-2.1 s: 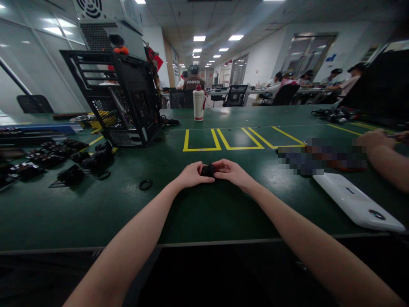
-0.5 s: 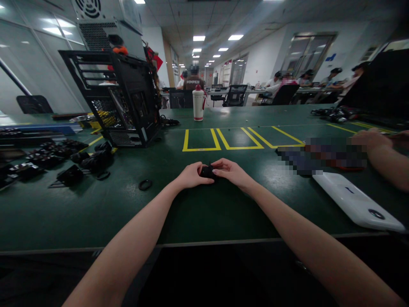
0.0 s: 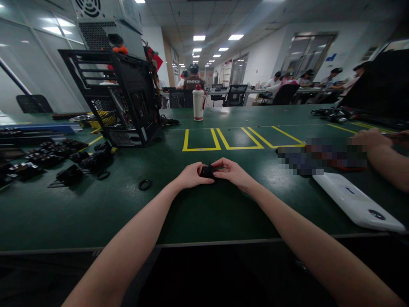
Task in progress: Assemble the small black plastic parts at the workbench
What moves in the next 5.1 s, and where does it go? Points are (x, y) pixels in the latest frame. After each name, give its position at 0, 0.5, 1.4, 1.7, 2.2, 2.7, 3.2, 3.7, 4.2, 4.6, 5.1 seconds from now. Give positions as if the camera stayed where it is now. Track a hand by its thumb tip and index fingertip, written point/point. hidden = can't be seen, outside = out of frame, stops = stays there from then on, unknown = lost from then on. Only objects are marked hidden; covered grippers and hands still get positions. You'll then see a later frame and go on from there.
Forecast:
left hand: (213, 182)/(200, 174) (214, 181)/(203, 174) (205, 163)/(205, 171) (206, 163)/(204, 166) (209, 168)/(207, 166) stops

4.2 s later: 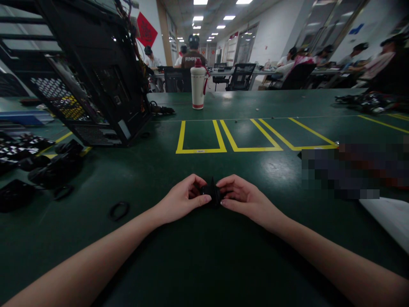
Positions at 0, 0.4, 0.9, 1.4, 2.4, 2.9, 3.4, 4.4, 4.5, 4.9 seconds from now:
black cylindrical plastic part with flange: (211, 193) (211, 193) (212, 194) (213, 197) (211, 201) (211, 202) (212, 203) (211, 200) stops
left hand: (211, 198)/(208, 188) (211, 198)/(208, 188) (211, 200)/(209, 188) (214, 209)/(210, 190) (220, 217)/(210, 194) (219, 218)/(209, 195) (219, 220)/(208, 196) (220, 215)/(208, 194) stops
right hand: (224, 203)/(218, 186) (224, 200)/(218, 186) (223, 209)/(218, 186) (225, 213)/(219, 188) (224, 209)/(220, 191) (227, 215)/(221, 190) (228, 208)/(221, 191) (226, 206)/(220, 192) (225, 208)/(219, 188) (224, 210)/(217, 189)

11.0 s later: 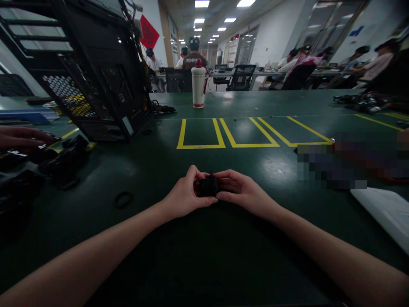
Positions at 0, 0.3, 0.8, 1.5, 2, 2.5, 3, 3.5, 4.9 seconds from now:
black cylindrical plastic part with flange: (208, 186) (208, 185) (209, 187) (207, 193) (62, 273) outside (204, 188) (211, 177) (209, 179)
left hand: (215, 201)/(205, 182) (216, 200)/(205, 181) (218, 203)/(208, 180) (218, 208)/(208, 187) (57, 297)/(81, 245) outside (212, 190)/(199, 183) (219, 190)/(215, 161) (217, 189)/(206, 173)
right hand: (221, 197)/(214, 178) (221, 197)/(216, 175) (222, 200)/(218, 182) (220, 202)/(214, 182) (65, 290)/(78, 250) outside/(4, 276) (209, 206)/(204, 187) (222, 186)/(217, 169) (222, 183)/(217, 170)

